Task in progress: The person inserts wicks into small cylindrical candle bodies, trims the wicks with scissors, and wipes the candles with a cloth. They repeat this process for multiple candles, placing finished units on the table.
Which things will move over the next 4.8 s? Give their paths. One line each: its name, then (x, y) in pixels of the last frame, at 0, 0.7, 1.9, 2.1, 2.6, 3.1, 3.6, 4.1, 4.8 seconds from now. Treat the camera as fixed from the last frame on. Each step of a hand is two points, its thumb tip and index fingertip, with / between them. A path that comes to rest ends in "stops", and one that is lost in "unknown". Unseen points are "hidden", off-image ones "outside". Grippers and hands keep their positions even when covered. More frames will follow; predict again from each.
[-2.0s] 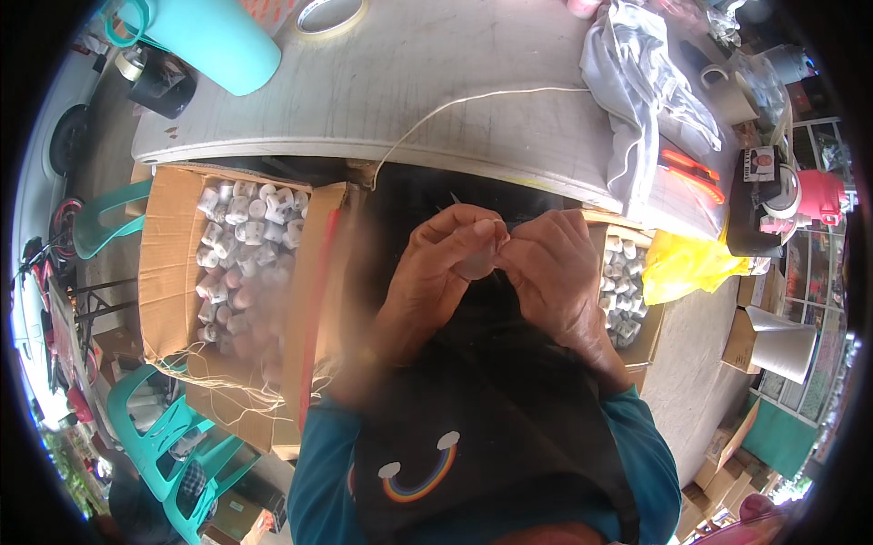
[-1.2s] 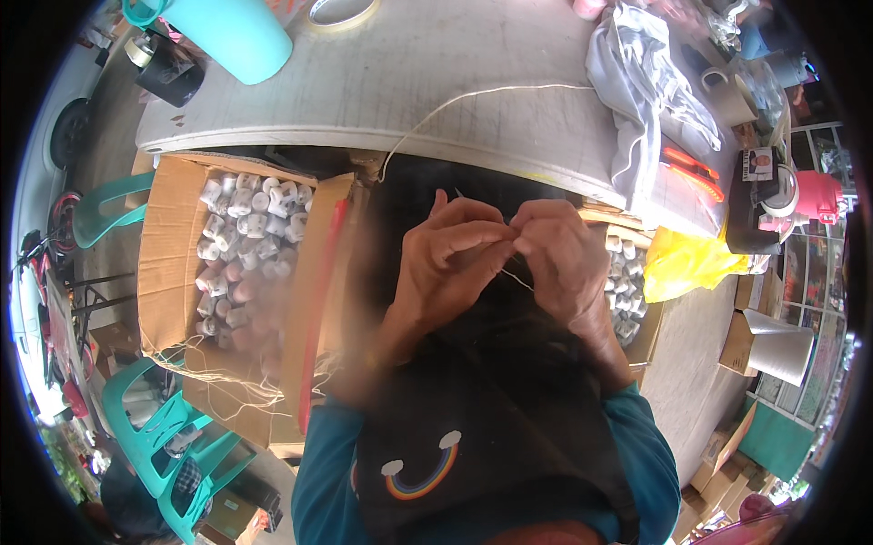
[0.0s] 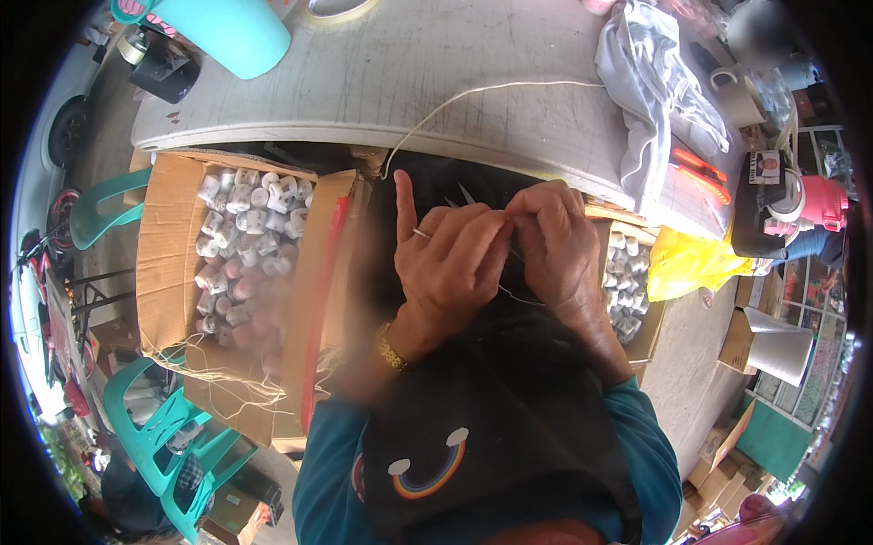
small pale candle: (464, 245) (468, 238) hidden hidden hidden (449, 239) (435, 202) (502, 234) (490, 247)
thin metal wick needle: hidden hidden hidden hidden (519, 222) (520, 202) (521, 227) hidden hidden
left hand: (498, 220)/(498, 216) (494, 221)/(491, 216) (503, 225)/(527, 212) (511, 232)/(524, 216) (499, 221)/(504, 220) (491, 216)/(484, 190) (484, 209)/(453, 179) (555, 275)/(533, 212) (535, 266)/(527, 252)
right hand: (518, 215)/(516, 206) (510, 220)/(515, 209) (543, 209)/(545, 198) (547, 213)/(552, 197) (532, 223)/(539, 214) (500, 249)/(508, 207) (539, 249)/(521, 249) (627, 222)/(602, 205) (576, 209)/(560, 220)

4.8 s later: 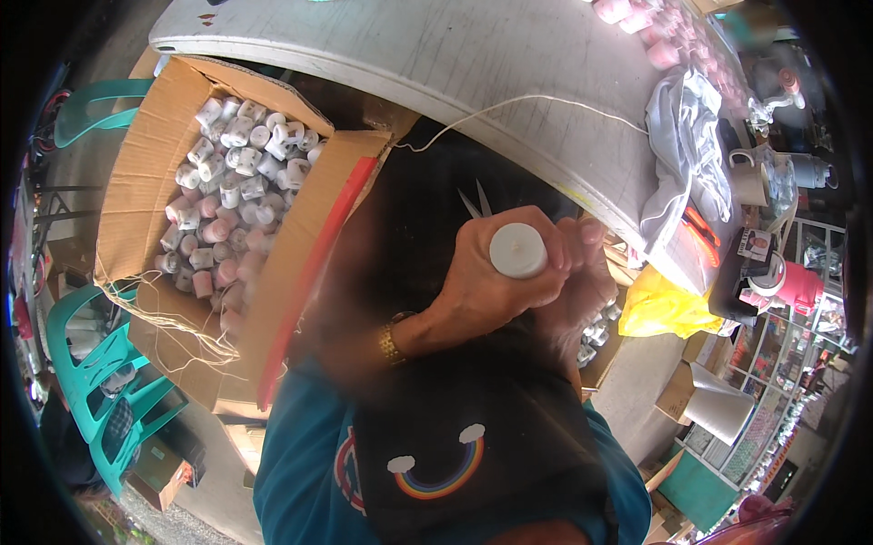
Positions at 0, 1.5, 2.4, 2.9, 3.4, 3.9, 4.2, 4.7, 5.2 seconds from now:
small pale candle: (518, 251) (511, 263) (499, 321) (495, 324) (474, 309) (486, 254) (374, 200) (440, 217) (471, 225)
white wick string: hidden (474, 335) (578, 357) (575, 354) (541, 344) (528, 204) (456, 213) (416, 134) (430, 144)
black-handled scissors: (479, 204) (479, 204) (479, 204) (479, 204) (479, 204) (479, 204) (479, 204) (483, 213) (531, 268)
left hand: (557, 279)/(555, 265) (546, 307)/(540, 287) (534, 365)/(526, 345) (528, 366)/(521, 347) (515, 339)/(514, 315) (521, 276)/(512, 225) (425, 188)/(391, 153) (473, 221)/(456, 177) (508, 241)/(487, 218)
right hand: (603, 236)/(586, 242) (590, 251)/(555, 261) (574, 370)/(547, 377) (579, 363)/(546, 372) (580, 334)/(550, 345) (711, 245)/(715, 236) (583, 276)/(578, 265) (487, 242)/(488, 217) (519, 273)/(514, 269)

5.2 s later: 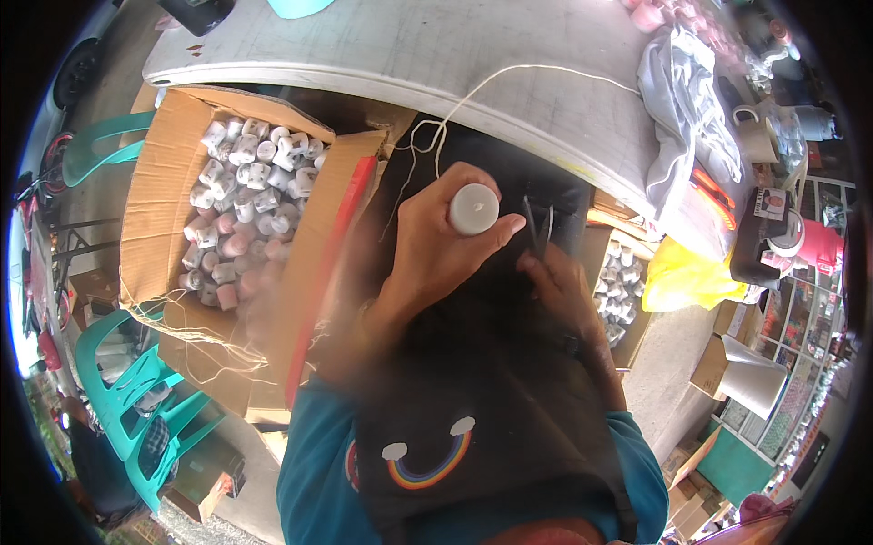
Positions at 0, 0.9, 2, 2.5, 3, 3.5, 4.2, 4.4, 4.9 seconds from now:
small pale candle: (473, 210) (551, 230) (541, 212) (529, 198) (456, 223) (441, 213) (420, 213) (429, 218) (432, 213)
white wick string: (423, 136) (449, 142) (442, 135) (439, 136) (415, 142) (406, 145) (435, 148) (442, 156) (441, 157)
black-handled scissors: (540, 248) (696, 270) (757, 331) (657, 220) (524, 260) (523, 264) (503, 263) (504, 256) (498, 243)
left hand: (512, 222)/(488, 201) (563, 230)/(556, 212) (559, 213)/(547, 200) (543, 207)/(539, 191) (447, 232)/(459, 200) (444, 233)/(436, 194) (404, 178)/(482, 161) (414, 180)/(497, 172) (412, 179)/(504, 173)
right hand: (532, 255)/(528, 251) (660, 256)/(645, 237) (685, 247)/(635, 246) (645, 212)/(624, 209) (514, 298)/(496, 285) (520, 323)/(493, 279) (523, 343)/(501, 276) (511, 334)/(495, 266) (502, 318)/(492, 257)

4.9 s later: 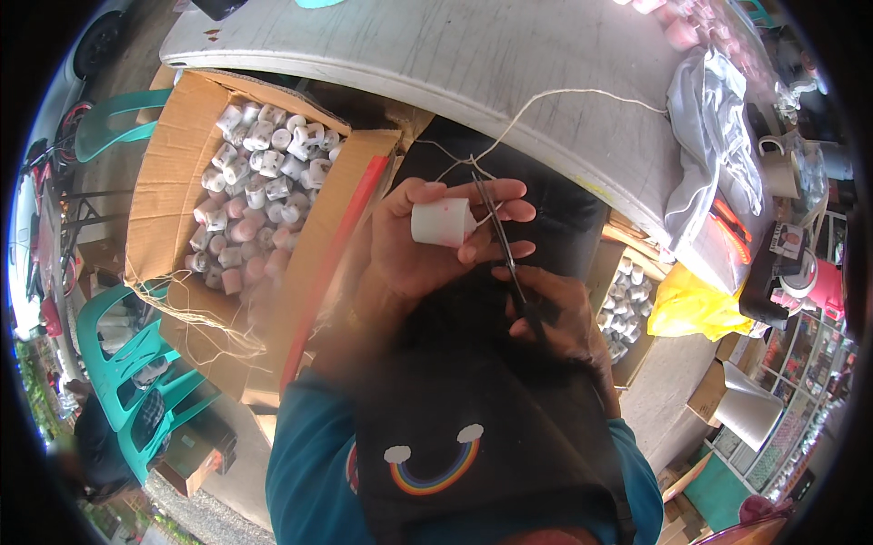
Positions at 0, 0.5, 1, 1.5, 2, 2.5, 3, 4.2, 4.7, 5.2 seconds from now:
small pale candle: (442, 222) (415, 210) (545, 251) (663, 24) hidden hidden hidden hidden hidden hidden
pink and white swirled candle: hidden hidden hidden hidden hidden hidden hidden (672, 215) (669, 171) (687, 250)
white wick string: (457, 162) (436, 152) (467, 169) (445, 189) (423, 191) (455, 211) (584, 258) hidden hidden hidden
white cloth: (709, 134) (709, 134) (709, 134) (709, 134) (709, 134) (709, 134) (709, 134) (693, 134) (716, 119) (730, 139)
left hand: (424, 185)/(520, 186) (401, 178)/(466, 157) (556, 283)/(543, 146) (488, 225)/(512, 212) (472, 234)/(488, 235) (275, 191)/(273, 181) (253, 218)/(243, 207) (659, 241)/(694, 188) (669, 210)/(683, 106) (678, 295)/(741, 185)
right hand: (504, 332)/(500, 270) (521, 310)/(529, 256) (515, 284)/(526, 207) (649, 39)/(658, 13) (495, 223)/(473, 176) (535, 229)/(525, 223) (737, 289)/(743, 270) (708, 121)/(724, 128) (730, 174)/(738, 119) (658, 279)/(698, 196)

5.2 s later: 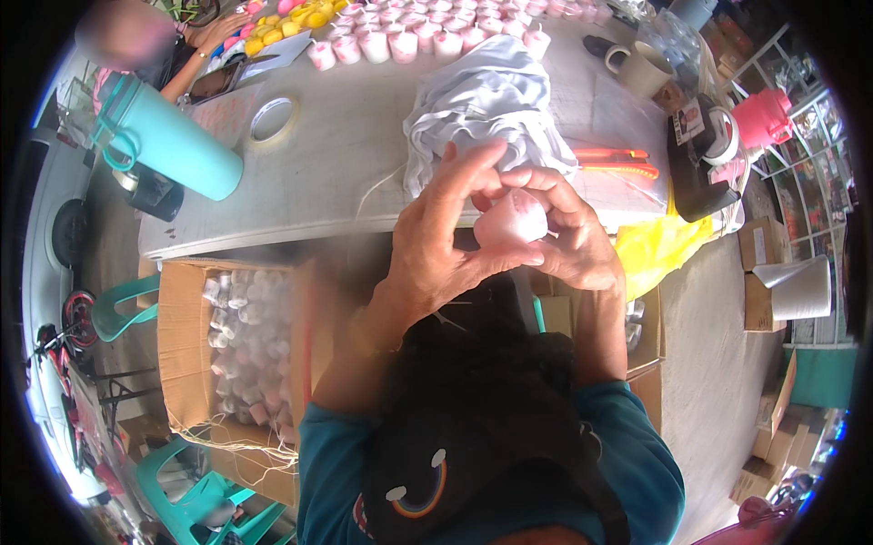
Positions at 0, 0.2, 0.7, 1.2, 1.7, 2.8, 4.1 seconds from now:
pink and white swirled candle: (511, 222) (512, 216) (529, 214) (557, 224) (535, 192) (473, 257) (456, 266)
white cloth: (486, 112) (486, 112) (501, 109) (435, 145) (448, 189) (431, 224) (411, 228)
left hand: (538, 261)/(497, 140) (477, 169)/(457, 103) (462, 75)/(455, 73) (444, 121)/(462, 91) (491, 169)/(482, 129) (484, 244)/(453, 192) (443, 214)/(443, 199)
right hand: (513, 260)/(504, 173) (503, 249)/(519, 185) (516, 240)/(543, 188) (532, 261)/(569, 199) (510, 228)/(547, 168) (488, 217)/(498, 209) (449, 248)/(473, 252)

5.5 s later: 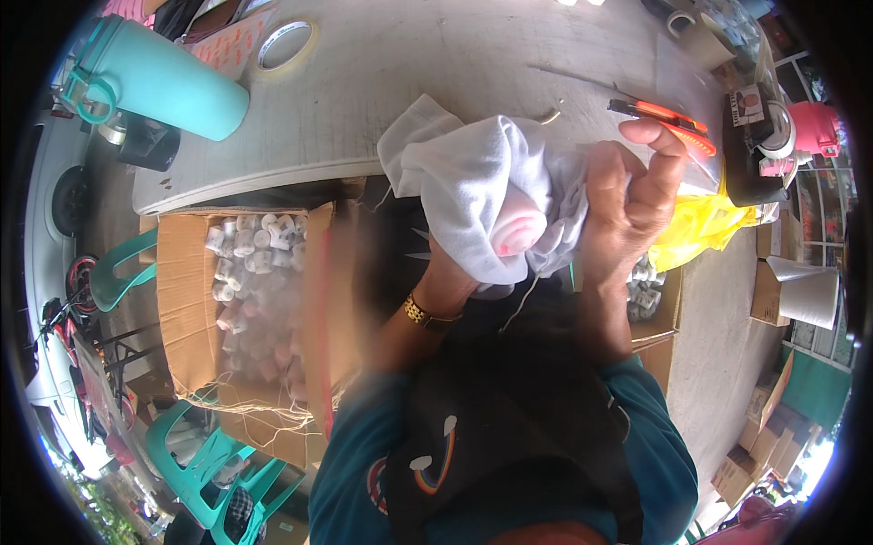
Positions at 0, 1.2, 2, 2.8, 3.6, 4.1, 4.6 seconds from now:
pink and white swirled candle: (516, 223) (504, 197) (527, 203) (544, 186) (532, 203) (512, 203) (506, 197)
white cloth: (471, 184) (468, 176) (471, 156) (473, 76) stops
orange utility knife: (668, 123) (668, 123) (668, 123) (668, 123) (656, 126) (729, 186) (548, 266)
left hand: (480, 188)/(480, 135) (487, 162)/(493, 127) (504, 156)/(480, 109) (530, 198)/(550, 117) (540, 200)/(559, 147) (543, 199)/(523, 153) (505, 212)/(508, 151)
right hand: (596, 145)/(626, 127) (552, 181)/(561, 173) (520, 225)/(544, 154) (526, 204)/(551, 149) (664, 132)/(658, 104) (685, 158)/(702, 141) (546, 262)/(554, 234)

